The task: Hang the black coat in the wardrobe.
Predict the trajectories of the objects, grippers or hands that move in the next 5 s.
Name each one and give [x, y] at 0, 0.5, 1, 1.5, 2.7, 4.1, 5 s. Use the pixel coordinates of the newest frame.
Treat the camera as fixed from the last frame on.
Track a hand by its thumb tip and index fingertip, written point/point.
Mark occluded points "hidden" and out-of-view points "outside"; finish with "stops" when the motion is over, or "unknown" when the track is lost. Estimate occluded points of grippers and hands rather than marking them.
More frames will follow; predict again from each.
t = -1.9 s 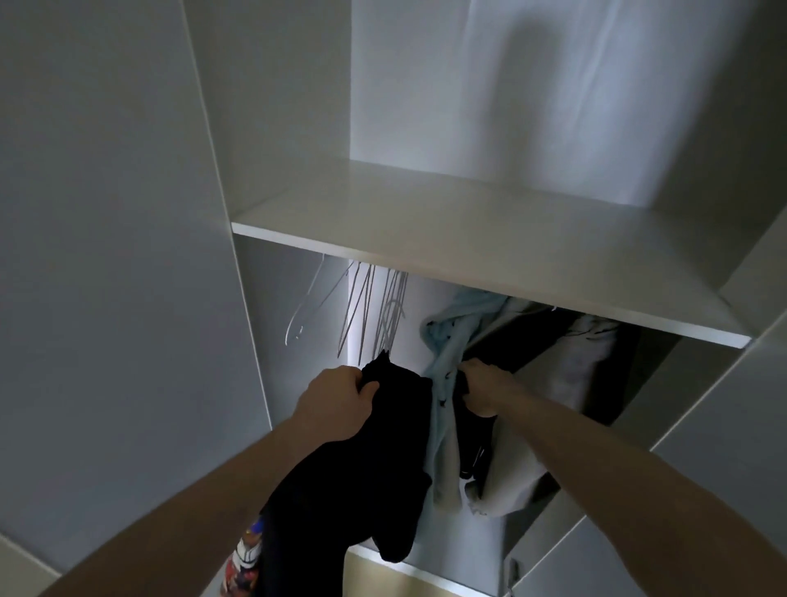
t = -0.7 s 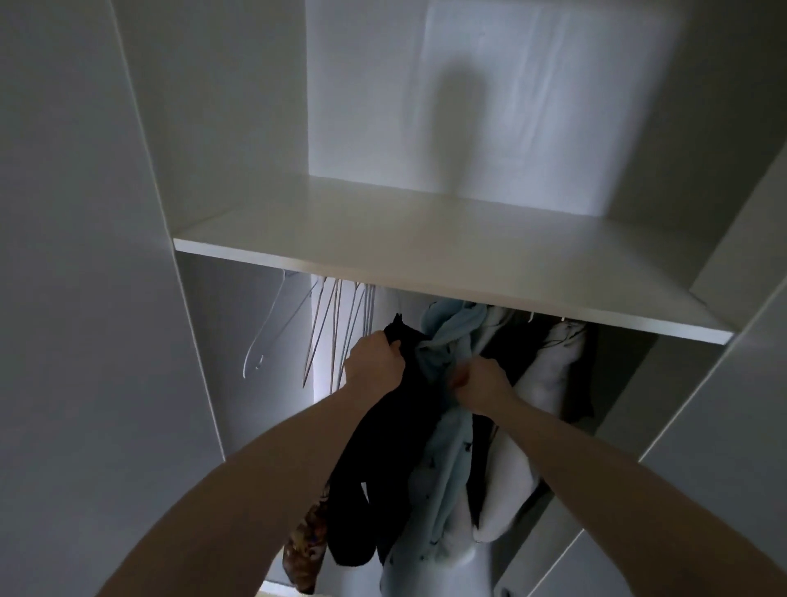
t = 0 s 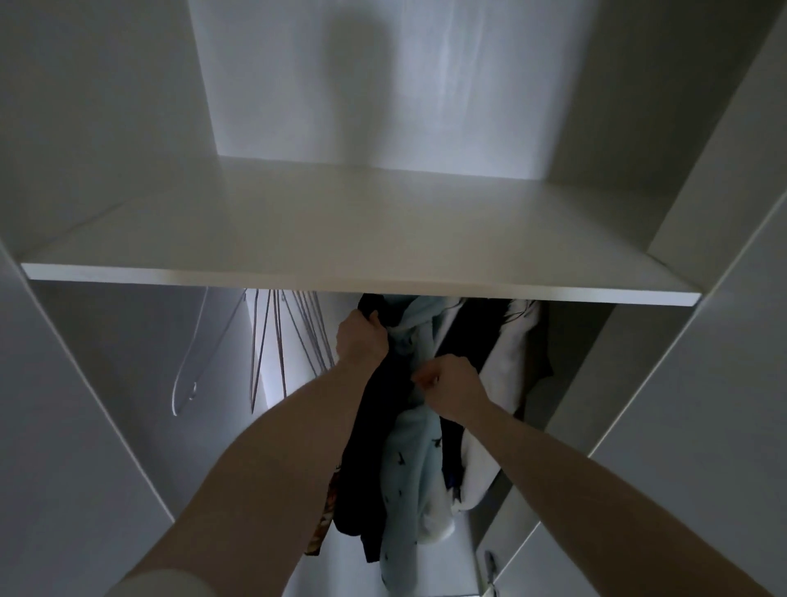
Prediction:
black coat with floral lining: [366, 443] [368, 443] [363, 415] [375, 424] [341, 396] [323, 408] [323, 408]
white wire hanger: hidden hidden hidden hidden hidden [302, 369] [315, 386]
light blue fleece garment: [409, 443] [415, 444] [408, 444] [420, 445] [384, 448] stops
bunch of wire hangers: [289, 338] [289, 338] [289, 338] [289, 338] [280, 341] [251, 343] [251, 338]
left hand: [372, 311]/[369, 326] [375, 329]/[372, 342] [373, 302]/[379, 315] [389, 314]/[386, 327] [311, 352]/[310, 338] [266, 359]/[271, 370] [251, 388]/[255, 387]
right hand: [431, 382]/[415, 381] [433, 383]/[418, 383] [428, 382]/[413, 381] [434, 384]/[418, 382] [377, 399]/[369, 382] [303, 356]/[296, 361] [335, 431]/[329, 432]

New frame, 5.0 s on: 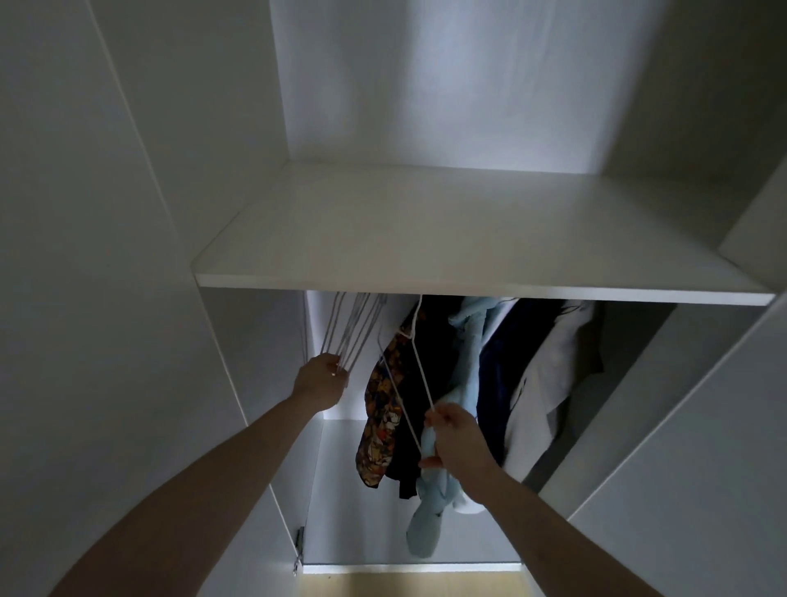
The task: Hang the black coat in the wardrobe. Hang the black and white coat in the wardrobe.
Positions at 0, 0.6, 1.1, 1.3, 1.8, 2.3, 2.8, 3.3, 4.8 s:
white wire hanger: [409, 375] outside outside hidden hidden hidden hidden hidden hidden
bunch of wire hangers: [348, 332] [352, 353] hidden hidden hidden hidden hidden hidden hidden
left hand: [341, 375]/[344, 374] [415, 509]/[418, 459] outside outside unknown
right hand: [431, 415]/[424, 416] outside unknown

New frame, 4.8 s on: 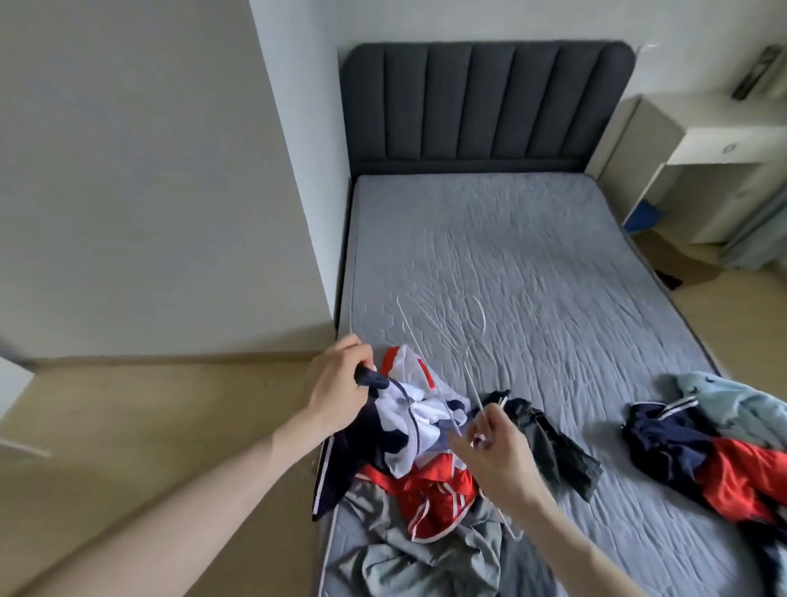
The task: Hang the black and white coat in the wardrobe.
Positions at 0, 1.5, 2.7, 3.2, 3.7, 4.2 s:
black and white coat: [391, 418] [293, 428] [177, 460] [157, 447] [170, 447] [140, 456]
white wire hanger: [455, 388] [176, 292] [265, 407] [166, 419] [113, 452] [105, 445]
left hand: [353, 379]/[363, 376] [180, 410]/[189, 414] [33, 363]/[25, 362] outside outside outside
right hand: [447, 433]/[476, 438] [169, 348]/[198, 373] [264, 392]/[289, 439] [247, 417]/[247, 477] [205, 426]/[203, 497] [193, 417]/[192, 483]

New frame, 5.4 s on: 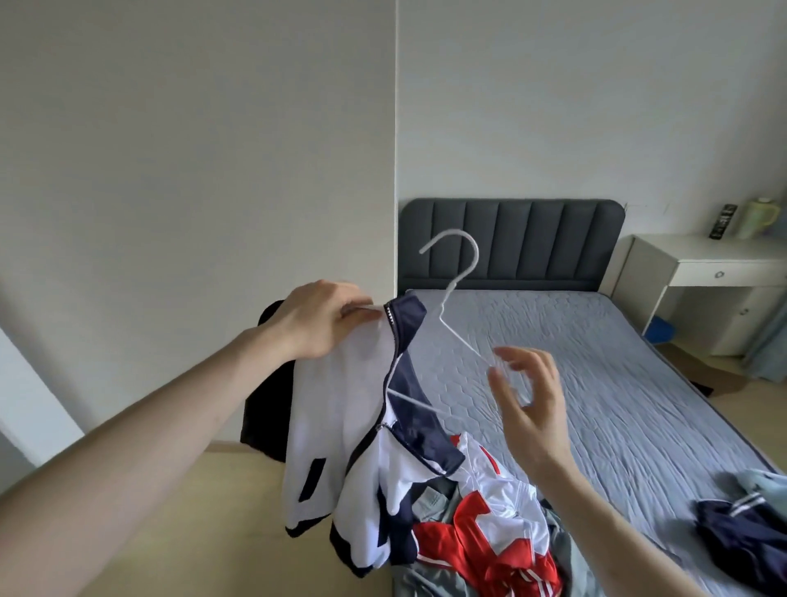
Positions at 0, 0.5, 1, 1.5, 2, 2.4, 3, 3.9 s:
black and white coat: [350, 431] [338, 433] [346, 436] [380, 426] [383, 442] [372, 408] [355, 391] [108, 436]
white wire hanger: [430, 363] [432, 336] [372, 334] [366, 322] [373, 339] [373, 318] [335, 290] outside
left hand: [376, 307]/[350, 319] [376, 283]/[340, 293] [312, 295]/[272, 314] [305, 302]/[298, 312] [328, 337]/[308, 358] [322, 317]/[291, 343] [285, 293]/[269, 322] [4, 401]/outside
right hand: [497, 368]/[495, 364] [441, 402]/[420, 448] [471, 385]/[466, 399] [514, 365]/[505, 367] [414, 321]/[395, 317] [390, 430]/[377, 405] [423, 290]/[451, 306] [139, 351]/[179, 361]

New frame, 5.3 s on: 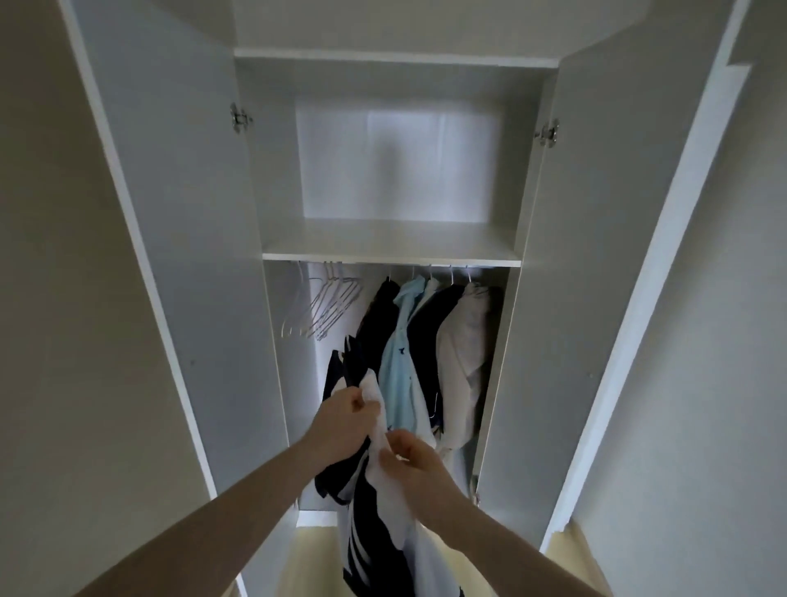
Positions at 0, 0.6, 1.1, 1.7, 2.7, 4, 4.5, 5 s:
black coat with floral lining: [373, 332] [373, 332] [373, 332] [370, 349] [386, 358] [394, 350] [386, 337] [381, 335]
black and white coat: [381, 499] [334, 398] [304, 372] [318, 362] [339, 364] [367, 356] [359, 347] [359, 347]
white wire hanger: hidden [326, 303] [311, 285] [321, 279] [348, 280] hidden hidden hidden
bunch of wire hangers: [330, 305] [330, 305] [330, 305] [330, 305] [330, 305] [330, 305] [329, 297] [321, 290]
left hand: [374, 398]/[363, 417] [321, 339]/[317, 351] [305, 318]/[303, 330] [305, 313]/[305, 321] [340, 308]/[342, 314] [377, 302]/[374, 310] [330, 322]/[325, 313] [336, 313]/[336, 315]
right hand: [381, 451]/[372, 457] [391, 377]/[385, 373] [379, 343]/[383, 333] [376, 336]/[365, 315] [400, 329]/[399, 333] [403, 326]/[390, 324] [380, 318]/[372, 319] [376, 319]/[365, 318]

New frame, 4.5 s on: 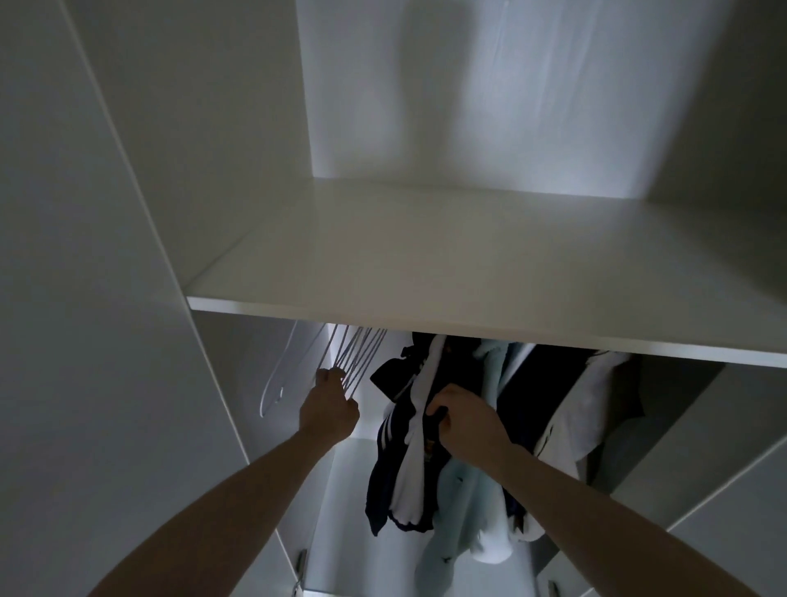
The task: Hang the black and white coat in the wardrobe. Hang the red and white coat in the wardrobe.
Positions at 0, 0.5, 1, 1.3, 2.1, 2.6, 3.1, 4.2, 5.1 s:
white wire hanger: hidden [374, 380] [376, 377] [377, 408] [376, 590] outside hidden hidden hidden
bunch of wire hangers: [350, 359] [332, 364] [332, 364] [332, 364] [332, 364] hidden hidden hidden hidden
left hand: [350, 401]/[343, 377] [362, 381]/[361, 385] [369, 397]/[368, 404] [356, 475]/[360, 482] outside outside unknown
right hand: [449, 417]/[431, 415] [441, 422]/[419, 417] [448, 444]/[428, 434] [458, 469]/[447, 457] outside unknown

